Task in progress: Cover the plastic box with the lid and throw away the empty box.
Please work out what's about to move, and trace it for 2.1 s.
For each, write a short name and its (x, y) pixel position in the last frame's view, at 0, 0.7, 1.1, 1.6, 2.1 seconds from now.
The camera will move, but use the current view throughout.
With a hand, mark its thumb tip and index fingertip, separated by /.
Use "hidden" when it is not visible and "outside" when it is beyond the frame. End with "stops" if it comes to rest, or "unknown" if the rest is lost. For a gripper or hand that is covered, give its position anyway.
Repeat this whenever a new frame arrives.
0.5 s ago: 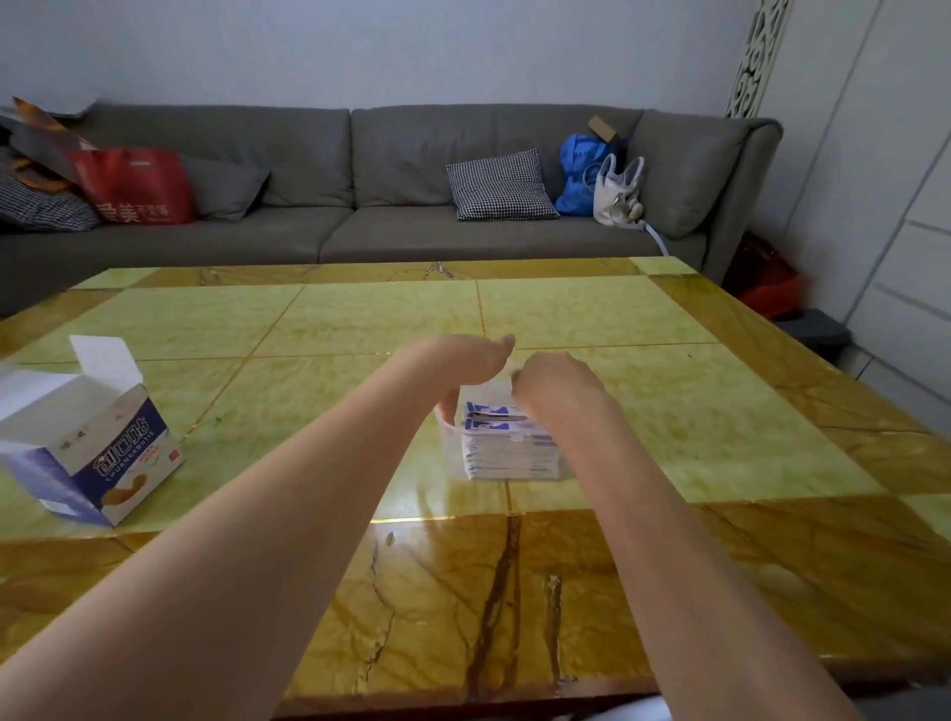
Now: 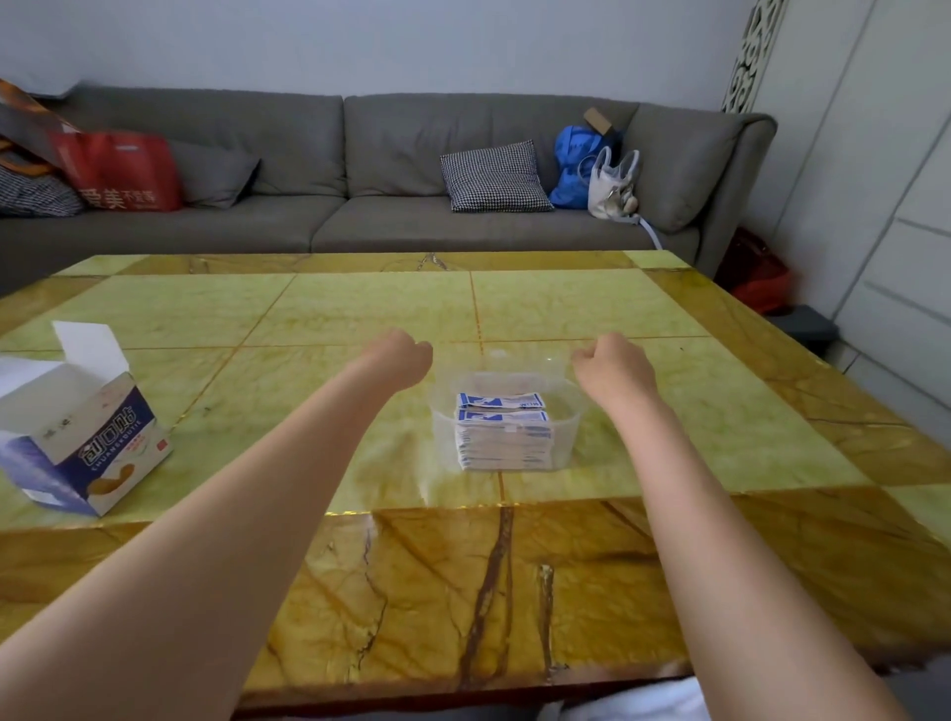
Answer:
clear plastic box with small packages: (505, 424) (505, 424) (484, 429) (427, 369) (383, 364)
clear lid with purple handle: (508, 364) (494, 369) (477, 382) (410, 324) (378, 320)
left hand: (419, 341)/(399, 355) (436, 284)/(469, 346) (471, 362)/(467, 380) (401, 334)/(414, 315) outside
right hand: (581, 349)/(585, 365) (509, 334)/(510, 353) (493, 415)/(479, 366) (441, 346)/(429, 316) (11, 469)/(37, 451)

